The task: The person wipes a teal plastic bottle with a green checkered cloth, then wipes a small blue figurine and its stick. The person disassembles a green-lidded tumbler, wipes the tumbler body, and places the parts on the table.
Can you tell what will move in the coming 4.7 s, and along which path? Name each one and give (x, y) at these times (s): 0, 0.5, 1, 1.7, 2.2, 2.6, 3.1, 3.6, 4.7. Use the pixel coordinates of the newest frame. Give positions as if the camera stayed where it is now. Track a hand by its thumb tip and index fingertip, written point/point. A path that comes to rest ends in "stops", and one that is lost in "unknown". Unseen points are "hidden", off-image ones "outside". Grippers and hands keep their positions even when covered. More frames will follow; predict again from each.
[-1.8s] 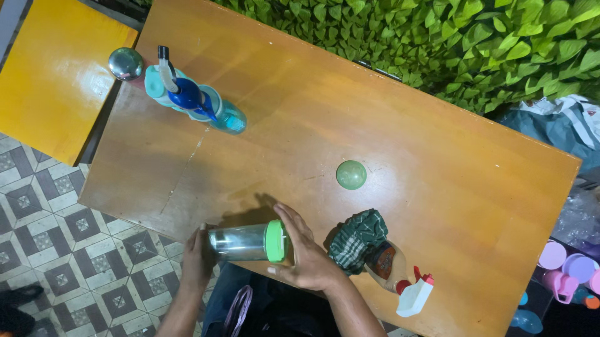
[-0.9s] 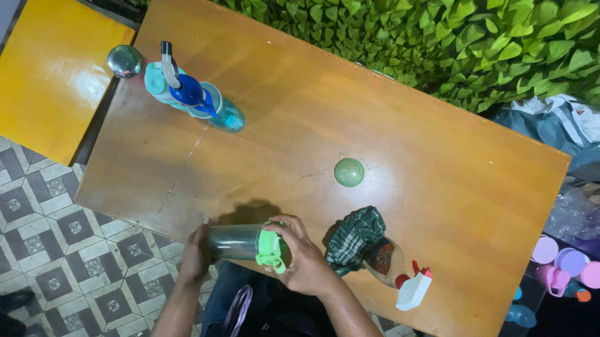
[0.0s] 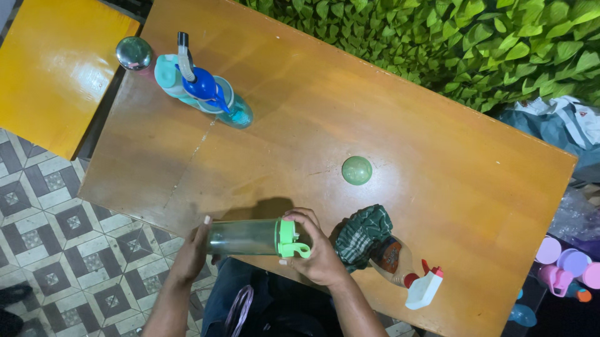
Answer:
clear green tumbler body: (244, 237) (243, 231) (239, 236) (229, 241) (229, 242) (229, 240) (237, 237) (251, 243) (243, 238)
green lid ring with loop handle: (288, 238) (291, 234) (274, 240) (315, 171) (324, 165) (327, 162) (315, 164) stops
green round sipper lid: hidden hidden (274, 242) (253, 238) (254, 243) (256, 240) (248, 233) (272, 154) (274, 142)
left hand: (217, 228)/(220, 214) (203, 218)/(219, 230) (214, 214)/(233, 226) (212, 213)/(241, 218) (212, 215)/(242, 221) (213, 216)/(240, 220) (211, 218)/(239, 221) (210, 229)/(231, 225) (201, 223)/(228, 218)
right hand: (279, 263)/(284, 219) (280, 261)/(287, 215) (266, 269)/(274, 212) (295, 181)/(326, 150) (300, 174)/(334, 146) (300, 178)/(334, 151) (239, 247)/(263, 198) (259, 164)/(285, 137) (284, 208)/(300, 188)

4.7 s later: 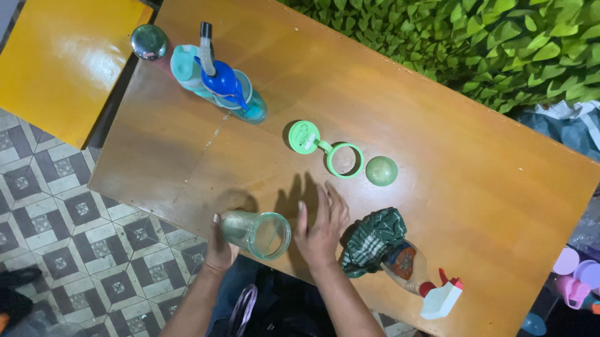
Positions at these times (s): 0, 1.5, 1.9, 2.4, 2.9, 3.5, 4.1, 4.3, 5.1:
clear green tumbler body: (255, 232) (252, 192) (252, 193) (260, 195) (262, 198) (259, 196) (253, 193) (252, 194) (247, 205)
spray bottle with white and red trigger: (414, 274) (414, 274) (407, 280) (302, 309) (253, 286) (343, 298) (392, 294) (398, 295) (388, 304)
green checkered cloth: (372, 241) (372, 241) (372, 241) (372, 241) (372, 241) (372, 241) (372, 241) (372, 241) (365, 227)
left hand: (214, 215)/(241, 211) (241, 223)/(227, 198) (246, 230)/(232, 195) (255, 236)/(237, 199) (255, 240)/(237, 205) (248, 233)/(233, 201) (249, 232)/(228, 200) (248, 232)/(229, 200) (223, 231)/(216, 199)
right hand: (302, 206)/(319, 186) (342, 278)/(349, 279) (397, 254)/(436, 253) (305, 282)/(318, 263) (255, 257)/(260, 240) (363, 286)/(390, 275) (402, 282)/(431, 290) (372, 281)/(413, 301) (334, 228)/(360, 219)

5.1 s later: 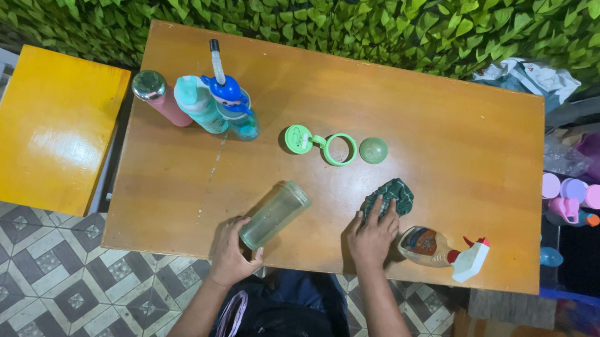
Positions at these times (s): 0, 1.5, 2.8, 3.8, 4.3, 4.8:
clear green tumbler body: (275, 215) (278, 218) (289, 210) (286, 210) (282, 219) (283, 218)
green checkered cloth: (388, 201) (344, 222) (272, 226) (277, 231) (297, 221) (307, 214)
left hand: (259, 248)/(245, 218) (269, 248)/(249, 218) (266, 255)/(245, 221) (269, 250)/(248, 223) stops
right hand: (359, 213)/(381, 197) (345, 232)/(353, 210) (265, 238)/(262, 218) (279, 244)/(271, 222) (290, 237)/(285, 213) (303, 224)/(296, 201)

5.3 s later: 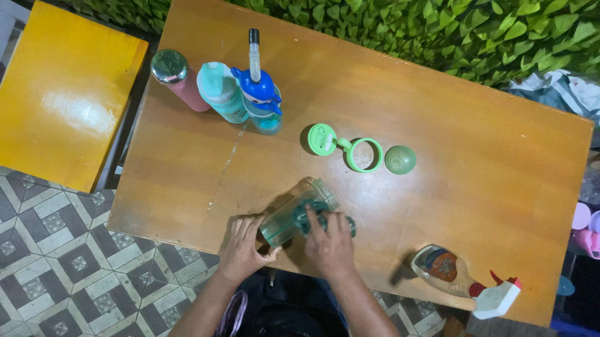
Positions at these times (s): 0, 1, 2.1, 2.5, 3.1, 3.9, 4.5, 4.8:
green checkered cloth: (317, 217) (294, 228) (314, 210) (328, 207) (326, 205) (321, 203) (308, 214) (279, 233)
right hand: (315, 230)/(309, 205) (292, 242)/(286, 217) (306, 227)/(304, 200) (322, 220)/(318, 195) (324, 219)/(319, 192) (316, 217)/(314, 191) (298, 230)/(296, 204) (271, 255)/(267, 226)

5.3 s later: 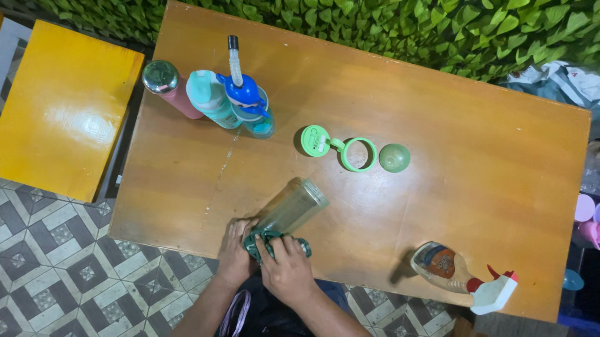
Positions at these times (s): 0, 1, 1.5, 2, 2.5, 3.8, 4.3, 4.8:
clear green tumbler body: (289, 212) (289, 212) (293, 211) (290, 209) (279, 213) (282, 202) (279, 200) (285, 200)
green checkered cloth: (270, 243) (275, 238) (273, 240) (292, 225) (308, 202) (284, 218) (259, 234) (272, 227)
left hand: (261, 245)/(256, 220) (266, 245)/(255, 215) (269, 256)/(258, 219) (273, 246)/(251, 218) (275, 245)/(251, 210) (264, 239)/(242, 208) (256, 239)/(249, 209) (260, 244)/(243, 208)
right hand: (264, 260)/(257, 236) (272, 251)/(266, 228) (268, 257)/(262, 232) (282, 239)/(278, 213) (303, 218)/(302, 190) (278, 232)/(272, 207) (255, 252)/(247, 225) (267, 245)/(264, 216)

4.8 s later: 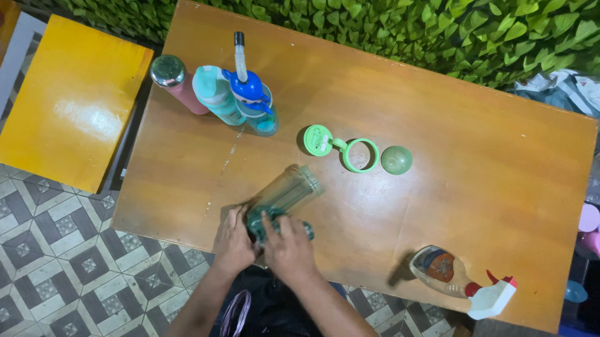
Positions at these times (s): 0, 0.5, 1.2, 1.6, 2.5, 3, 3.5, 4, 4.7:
clear green tumbler body: (286, 198) (278, 202) (287, 200) (282, 202) (277, 203) (283, 214) (288, 202) (289, 203) (281, 208)
green checkered cloth: (273, 224) (310, 192) (266, 227) (300, 207) (297, 202) (315, 199) (270, 226) (268, 233) (306, 208)
left hand: (260, 240)/(244, 204) (269, 233)/(246, 205) (263, 238)/(251, 209) (270, 238)/(249, 206) (269, 235)/(245, 204) (272, 245)/(249, 207) (262, 238)/(252, 207) (264, 239)/(255, 206) (270, 239)/(250, 208)
right hand: (268, 241)/(265, 212) (305, 207)/(303, 181) (262, 240)/(259, 215) (290, 223)/(292, 195) (295, 219)/(289, 193) (308, 209)/(308, 186) (269, 241)/(263, 215) (267, 248)/(258, 223) (299, 223)/(298, 196)

